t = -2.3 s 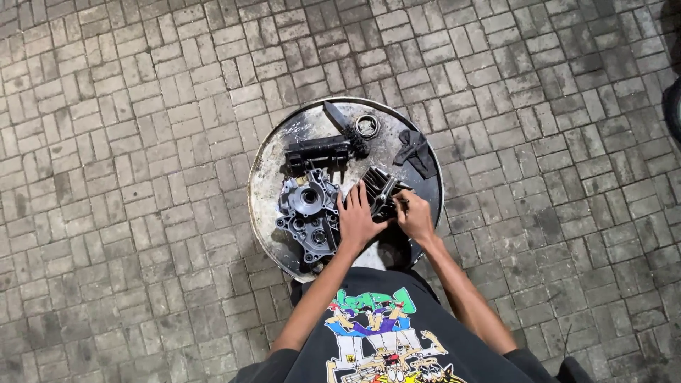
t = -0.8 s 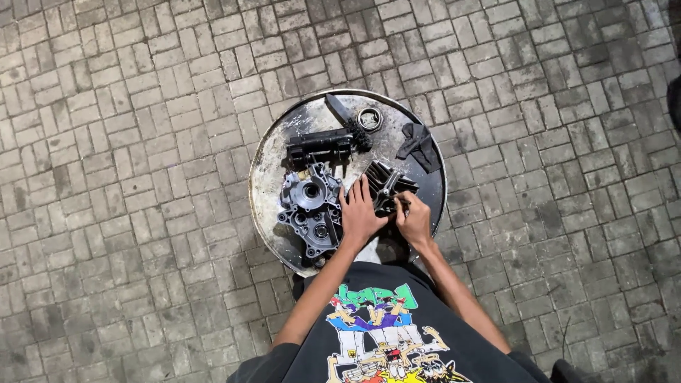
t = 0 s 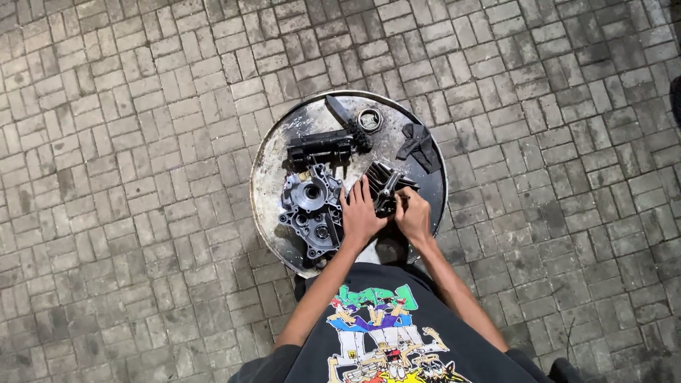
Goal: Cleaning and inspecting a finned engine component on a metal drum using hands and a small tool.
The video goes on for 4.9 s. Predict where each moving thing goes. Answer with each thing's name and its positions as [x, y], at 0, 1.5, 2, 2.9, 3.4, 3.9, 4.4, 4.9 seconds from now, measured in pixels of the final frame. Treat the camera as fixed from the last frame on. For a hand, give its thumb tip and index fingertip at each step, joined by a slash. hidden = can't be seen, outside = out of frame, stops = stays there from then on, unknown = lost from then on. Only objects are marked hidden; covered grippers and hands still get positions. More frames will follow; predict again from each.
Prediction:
small thin scraping tool: [397, 196] [383, 199] [385, 198] [382, 197] [378, 198] [381, 196] [378, 201] [385, 193]
left hand: [388, 216]/[365, 175] [373, 212]/[362, 178] stops
right hand: [398, 194]/[395, 195] [382, 205]/[383, 203] [386, 202]/[386, 199] [381, 205]/[383, 202] [378, 207]/[379, 204] [380, 202]/[382, 199] [377, 206]/[377, 204] [384, 195]/[384, 195]

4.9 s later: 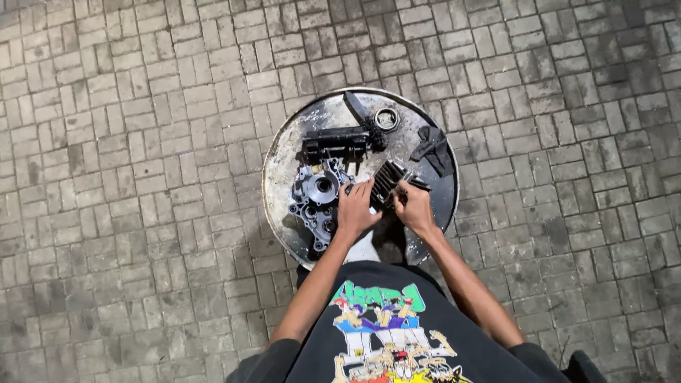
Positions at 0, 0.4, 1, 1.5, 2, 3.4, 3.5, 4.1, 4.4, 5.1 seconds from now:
black finned cylinder head: [396, 185] [396, 185] [395, 184] [396, 184] [397, 186] [396, 184] [393, 185] [398, 192] [395, 194] [393, 205]
small thin scraping tool: [396, 191] [391, 196] [397, 191] [390, 200] [392, 195] [385, 199] [395, 191] hidden hidden [421, 239]
left hand: [380, 211]/[374, 177] [381, 212]/[372, 177] [383, 210]/[373, 177] [380, 213]/[373, 178] [378, 212]/[373, 178] [370, 208]/[372, 177] [374, 212]/[372, 177] [385, 211]/[372, 177] [377, 203]/[374, 174] [385, 212]/[386, 188]
right hand: [395, 194]/[395, 194] [389, 201]/[390, 199] [394, 197]/[397, 195] [387, 206]/[388, 206] [387, 203]/[389, 202] [384, 204]/[384, 202] [391, 198]/[392, 196] [416, 190]/[423, 178] [411, 195]/[418, 188] [418, 237]/[418, 227]

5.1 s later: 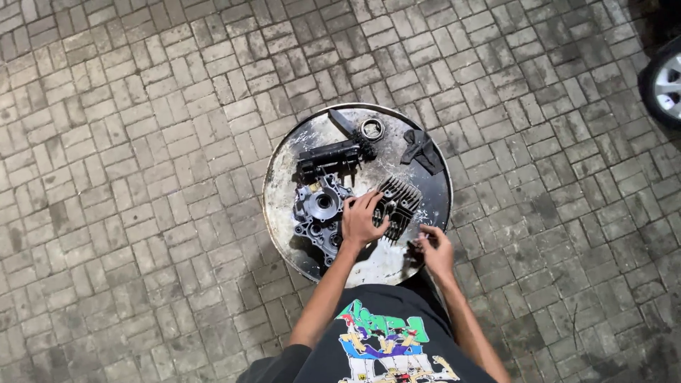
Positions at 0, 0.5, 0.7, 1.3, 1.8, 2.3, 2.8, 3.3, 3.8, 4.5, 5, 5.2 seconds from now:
small thin scraping tool: [426, 236] [435, 202] [419, 185] hidden hidden hidden hidden hidden [410, 182] stops
right hand: [422, 235]/[421, 225] [428, 203]/[426, 198] [419, 189]/[418, 188] [411, 181]/[413, 182] [400, 187]/[404, 190] [404, 181]/[407, 185] [402, 178]/[406, 181] [398, 185]/[404, 189] [404, 185]/[406, 188] [403, 188]/[404, 188] [401, 188]/[403, 187] [406, 183]/[406, 184]

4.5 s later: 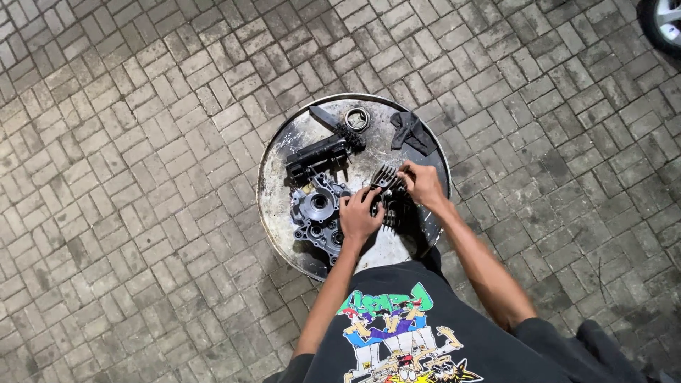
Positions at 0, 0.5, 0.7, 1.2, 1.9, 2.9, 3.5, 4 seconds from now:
small thin scraping tool: [400, 171] [398, 169] [400, 167] [398, 167] [399, 166] [454, 163] [411, 165] [410, 169]
right hand: [397, 176]/[398, 176] [396, 176]/[397, 175] [399, 171]/[399, 171] [395, 169]/[396, 170] [397, 170]/[399, 172] [451, 159]/[445, 161] [404, 168]/[404, 169] [404, 170]/[404, 171]

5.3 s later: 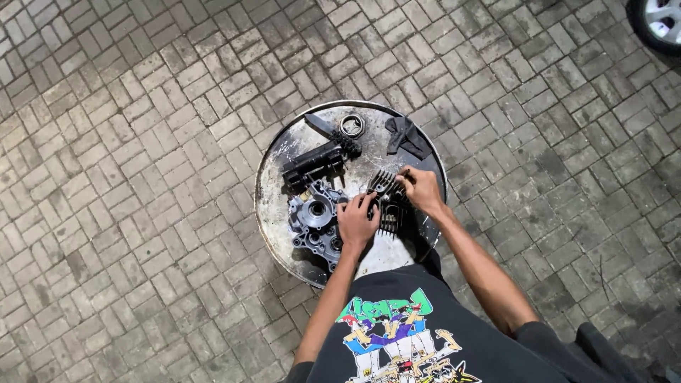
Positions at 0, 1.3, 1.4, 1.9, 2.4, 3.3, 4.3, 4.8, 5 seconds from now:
small thin scraping tool: [401, 174] [400, 177] [400, 177] [396, 180] [397, 173] [413, 183] [403, 183] stops
right hand: [394, 178]/[395, 178] [397, 179]/[397, 181] [395, 180]/[395, 181] [395, 184]/[394, 184] [395, 179]/[397, 181] [409, 181]/[407, 181] [401, 184]/[399, 184] [401, 185]/[401, 184] [406, 181]/[404, 180]

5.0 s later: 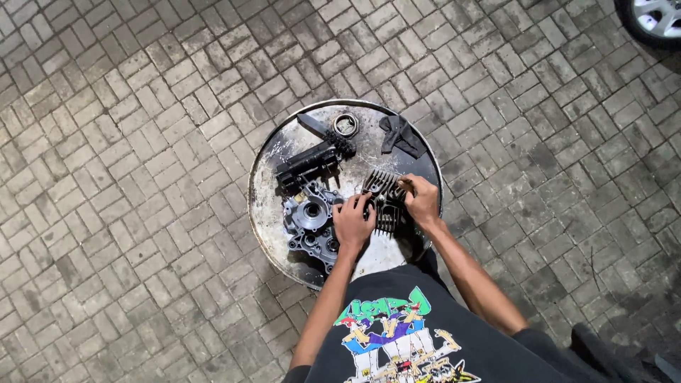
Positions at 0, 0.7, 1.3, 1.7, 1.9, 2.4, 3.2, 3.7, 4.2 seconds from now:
left hand: [370, 204]/[372, 195] [370, 204]/[371, 195] [370, 204]/[372, 194] [370, 203]/[372, 194] [370, 203]/[372, 194] [370, 202]/[372, 195] [388, 210]/[371, 195] stops

